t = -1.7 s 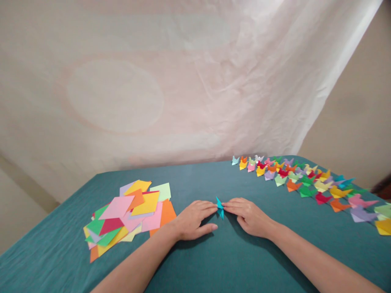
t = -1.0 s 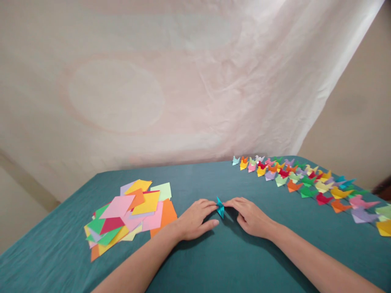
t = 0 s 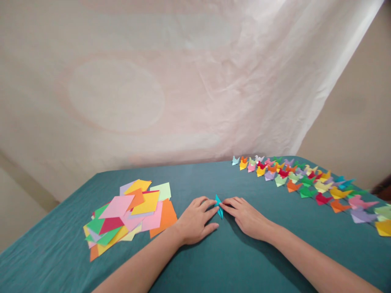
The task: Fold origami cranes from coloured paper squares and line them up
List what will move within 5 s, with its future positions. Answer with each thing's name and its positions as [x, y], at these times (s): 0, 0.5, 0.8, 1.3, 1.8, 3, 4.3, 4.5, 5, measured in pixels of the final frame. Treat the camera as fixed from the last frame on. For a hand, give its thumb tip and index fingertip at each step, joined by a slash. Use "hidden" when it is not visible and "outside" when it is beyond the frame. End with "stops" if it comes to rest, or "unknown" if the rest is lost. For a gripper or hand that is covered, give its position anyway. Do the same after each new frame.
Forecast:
left hand: [219, 228]/[222, 210] [220, 229]/[221, 210] [221, 229]/[221, 209] [219, 224]/[221, 208] [220, 226]/[221, 207] [220, 232]/[221, 210] [226, 239]/[222, 215] [224, 238]/[222, 215] [224, 235]/[223, 214]
right hand: [235, 214]/[217, 205] [232, 214]/[217, 206] [232, 214]/[217, 206] [232, 214]/[218, 208] [232, 214]/[218, 208] [232, 215]/[220, 209] [228, 212]/[218, 207] [224, 206]/[216, 202] [223, 204]/[214, 199]

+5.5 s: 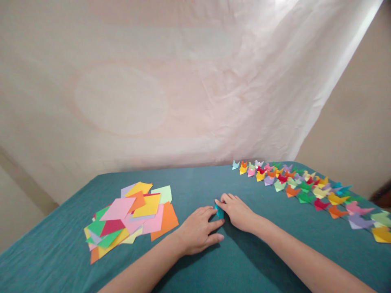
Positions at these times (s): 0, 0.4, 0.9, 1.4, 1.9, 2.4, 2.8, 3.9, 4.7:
left hand: [223, 240]/[226, 223] [224, 242]/[226, 222] [222, 232]/[225, 219] [222, 232]/[224, 216] [222, 231]/[223, 216] stops
right hand: [227, 210]/[215, 202] [239, 215]/[223, 206] [239, 219]/[224, 211] [237, 219]/[224, 212] [237, 218]/[223, 211] [239, 219]/[223, 211] [238, 219]/[224, 211] [237, 217]/[224, 211] [229, 219]/[218, 211]

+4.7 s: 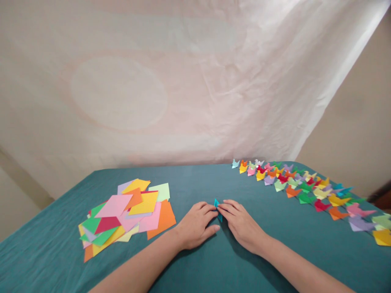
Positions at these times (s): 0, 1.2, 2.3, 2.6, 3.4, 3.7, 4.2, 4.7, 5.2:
turquoise folded origami paper: [218, 208] [217, 205] [218, 208] [218, 209] [221, 213] [221, 215] [221, 216] [220, 216] [220, 219]
left hand: [220, 229]/[222, 216] [214, 221]/[219, 211] [214, 221]/[219, 211] [213, 219]/[219, 211] [225, 207]/[221, 206] [225, 210]/[221, 210] [224, 208]/[221, 211] stops
right hand: [228, 218]/[217, 210] [225, 220]/[215, 213] [221, 209]/[218, 201] [219, 209]/[218, 200] [222, 208]/[224, 214] [221, 211]/[223, 217] [222, 212]/[223, 218] [221, 214]/[224, 219] [221, 216]/[227, 222]

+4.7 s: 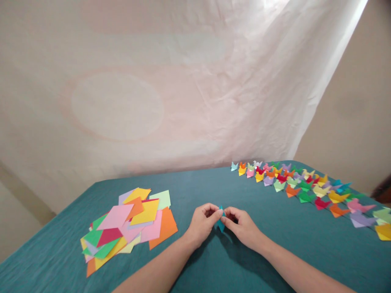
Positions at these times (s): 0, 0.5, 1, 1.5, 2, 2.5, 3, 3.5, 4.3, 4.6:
turquoise folded origami paper: [221, 221] [220, 223] [221, 224] [224, 214] [221, 207] [221, 208] [223, 215] [223, 217] [216, 221] [218, 221]
left hand: [223, 211]/[221, 214] [223, 211]/[220, 216] [220, 207]/[218, 216] [224, 212]/[221, 217] [220, 207]/[218, 213] [222, 209]/[221, 213] [224, 213]/[224, 216] [223, 210]/[224, 218] [223, 218]/[223, 223] [223, 214]/[227, 219]
right hand: [222, 218]/[225, 223] [222, 220]/[228, 226] [221, 222]/[226, 227] [225, 212]/[225, 217] [221, 216]/[225, 224] [220, 220]/[220, 226] [228, 207]/[223, 210] [227, 208]/[221, 211] [224, 214]/[221, 217] [225, 212]/[227, 218]

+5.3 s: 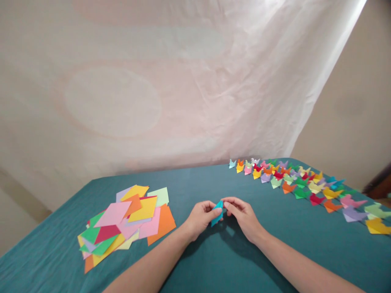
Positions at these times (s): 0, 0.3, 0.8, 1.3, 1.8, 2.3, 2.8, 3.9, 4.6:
right hand: [226, 203]/[222, 202] [225, 204]/[221, 201] [225, 205]/[221, 202] [225, 207]/[224, 207] [226, 208]/[224, 208] [226, 208]/[225, 209] stops

